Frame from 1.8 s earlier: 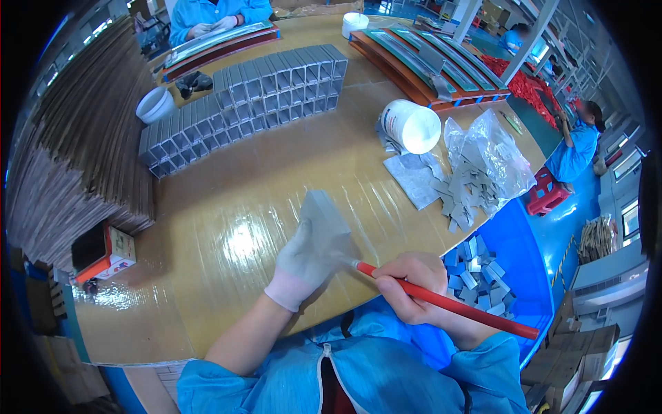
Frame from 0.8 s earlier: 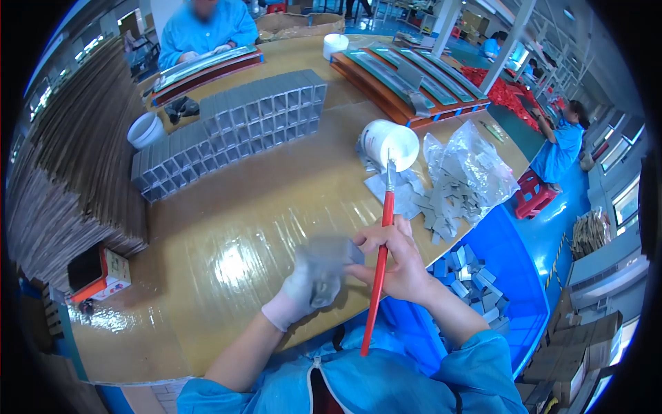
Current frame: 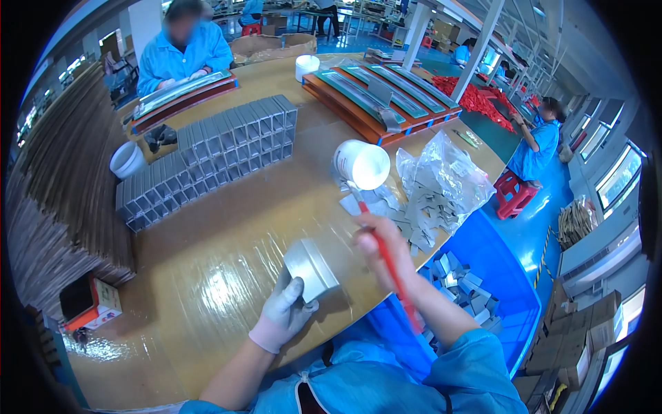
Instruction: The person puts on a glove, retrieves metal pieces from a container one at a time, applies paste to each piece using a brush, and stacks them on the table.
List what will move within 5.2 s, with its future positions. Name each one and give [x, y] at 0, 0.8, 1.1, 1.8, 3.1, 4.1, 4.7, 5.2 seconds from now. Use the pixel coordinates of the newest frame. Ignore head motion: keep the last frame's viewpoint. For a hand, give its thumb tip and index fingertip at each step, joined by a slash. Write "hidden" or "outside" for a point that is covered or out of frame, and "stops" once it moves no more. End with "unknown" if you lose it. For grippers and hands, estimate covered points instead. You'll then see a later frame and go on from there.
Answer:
red-handled brush: [385, 254] [434, 198] [430, 196] [400, 225] [385, 315] [374, 322] [398, 335] [458, 264]
rectangular metal sleeve: [311, 269] [311, 272] [311, 272] [294, 264] [293, 262] [296, 263] [295, 266] [289, 264]
left hand: [300, 280]/[311, 260] [292, 277]/[305, 261] [292, 276]/[304, 261] [279, 270]/[293, 259] [274, 268]/[294, 256] [278, 271]/[296, 258] [274, 271]/[292, 254] [276, 273]/[292, 251]
right hand: [360, 241]/[360, 224] [407, 190]/[401, 190] [406, 189]/[399, 190] [408, 209]/[395, 220] [334, 302]/[331, 298] [325, 297]/[325, 294] [355, 326]/[351, 319] [443, 248]/[442, 243]

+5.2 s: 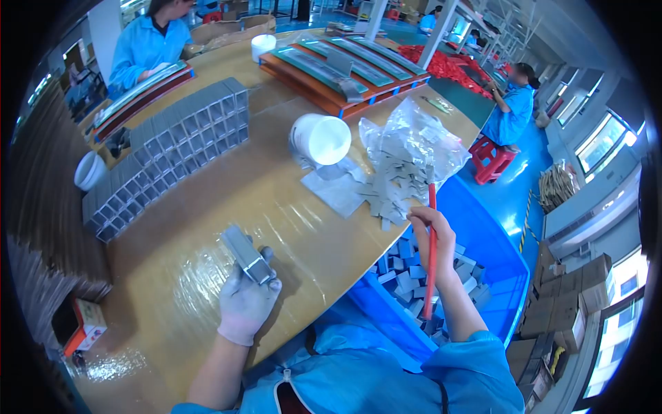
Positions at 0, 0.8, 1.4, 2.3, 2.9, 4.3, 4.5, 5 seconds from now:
red-handled brush: [432, 238] [384, 205] [383, 245] [335, 259] [285, 257] [282, 277] [282, 279] [310, 279]
small gray cardboard strip: hidden [354, 195] [351, 233] [273, 251] [258, 270] hidden hidden hidden
right hand: [414, 221]/[412, 216] [366, 203]/[369, 199] [368, 241]/[372, 237] [295, 262]/[307, 254] [268, 270]/[261, 266] [263, 305]/[259, 270] [263, 307]/[259, 272] [272, 305]/[278, 274]

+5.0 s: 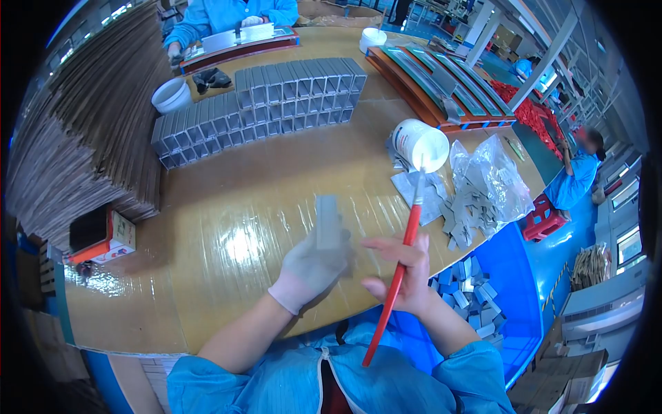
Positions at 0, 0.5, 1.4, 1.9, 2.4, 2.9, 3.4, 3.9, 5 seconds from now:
red-handled brush: [400, 269] [393, 257] [436, 271] [426, 273] [423, 267] [438, 277] [487, 302] [419, 312] [517, 300]
rectangular metal sleeve: [330, 225] [346, 279] [348, 277] [230, 122] [222, 89] [231, 90] stops
left hand: [316, 237]/[333, 225] [334, 253]/[360, 247] [334, 258]/[354, 236] [226, 146]/[200, 111] [229, 110]/[205, 88] [237, 106]/[220, 86] [264, 123]/[257, 90] [367, 279]/[380, 266] [391, 278]/[398, 259]
right hand: [353, 284]/[373, 256] [348, 296]/[367, 262] [392, 286]/[422, 260] [398, 271]/[418, 263] [394, 270]/[411, 263] [422, 271]/[429, 266] [481, 290]/[485, 283] [419, 305]/[421, 301] [507, 280]/[519, 285]

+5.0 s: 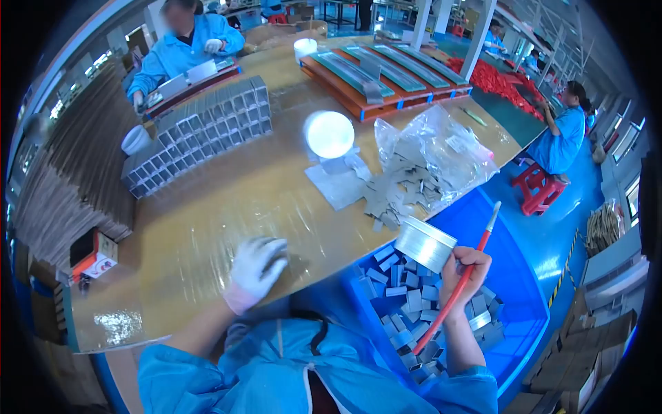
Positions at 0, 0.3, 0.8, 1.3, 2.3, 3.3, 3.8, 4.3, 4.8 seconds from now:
red-handled brush: [463, 279] [358, 254] [355, 197] [371, 161] [382, 154] [269, 213] [256, 226] [266, 229] [258, 237]
rectangular metal sleeve: [425, 244] [311, 221] [214, 205] [226, 206] [230, 206] [225, 204] [227, 205] stops
left hand: [284, 262]/[285, 242] [287, 227]/[307, 216] [202, 207]/[217, 199] [224, 221]/[230, 204] [216, 211]/[230, 203] [213, 209]/[226, 199] [214, 210]/[230, 199] stops
right hand: [445, 255]/[461, 259] [342, 232]/[357, 232] [328, 179]/[334, 167] [344, 147]/[345, 148] [354, 143]/[353, 147] [236, 204]/[240, 207] [223, 216]/[225, 216] [228, 223]/[232, 226] [224, 220]/[228, 220]

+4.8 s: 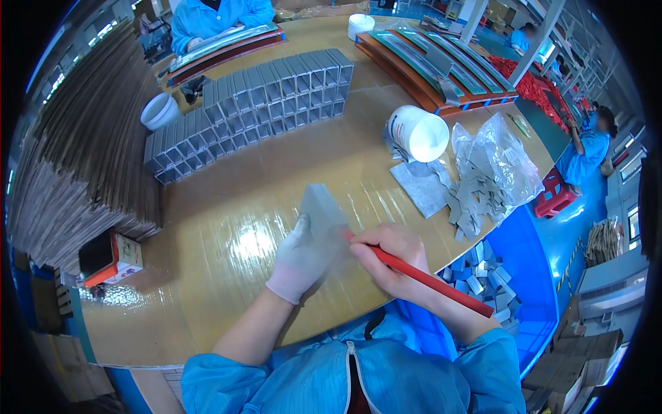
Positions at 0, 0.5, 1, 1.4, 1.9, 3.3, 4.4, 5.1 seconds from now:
red-handled brush: [409, 270] [444, 273] [505, 216] [475, 237] [471, 226] [480, 247] [439, 266] [513, 211]
rectangular metal sleeve: [325, 213] [327, 216] [321, 212] [321, 218] [320, 212] [321, 231] hidden [322, 214]
left hand: [304, 217]/[327, 206] [304, 218]/[324, 206] [304, 217]/[324, 206] [304, 221]/[323, 206] [315, 232]/[321, 211] [312, 224]/[324, 208] [308, 223]/[321, 208] [305, 218]/[327, 208]
right hand: [356, 247]/[359, 245] [390, 268]/[387, 267] [573, 240]/[543, 191] [595, 290]/[586, 257] [608, 295]/[599, 267] [485, 21]/[414, 4] unknown

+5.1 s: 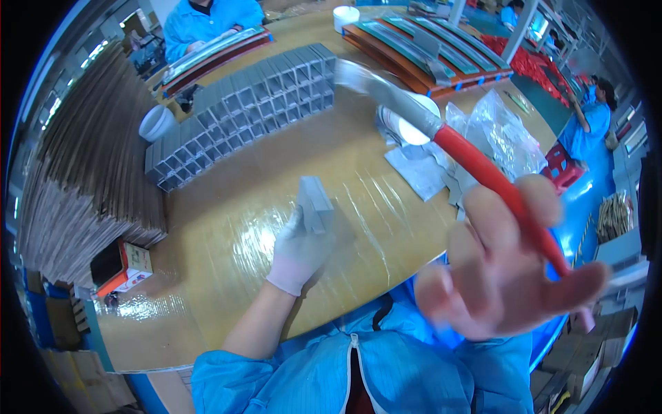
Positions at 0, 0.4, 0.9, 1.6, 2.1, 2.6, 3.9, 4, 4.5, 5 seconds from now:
red-handled brush: [486, 174] [375, 209] [381, 225] [483, 151] [487, 155] [505, 150] [409, 266] [415, 271] [440, 285] [406, 282]
rectangular metal sleeve: [316, 204] [337, 232] [335, 219] [328, 212] [330, 212] [329, 210] [323, 208] [323, 208] [318, 208] [325, 212]
left hand: [299, 209]/[320, 198] [313, 226]/[333, 226] [321, 218]/[341, 212] [312, 213]/[331, 206] [313, 213]/[331, 205] [311, 212]/[331, 204] [304, 211]/[325, 200] stops
right hand: [584, 267]/[550, 204] [357, 238]/[362, 207] [357, 232]/[364, 216] [456, 137]/[455, 139] [461, 143]/[459, 143] [481, 132]/[476, 138] [354, 241]/[362, 235] [357, 246]/[366, 241] [378, 267]/[388, 263] [355, 251]/[364, 245]

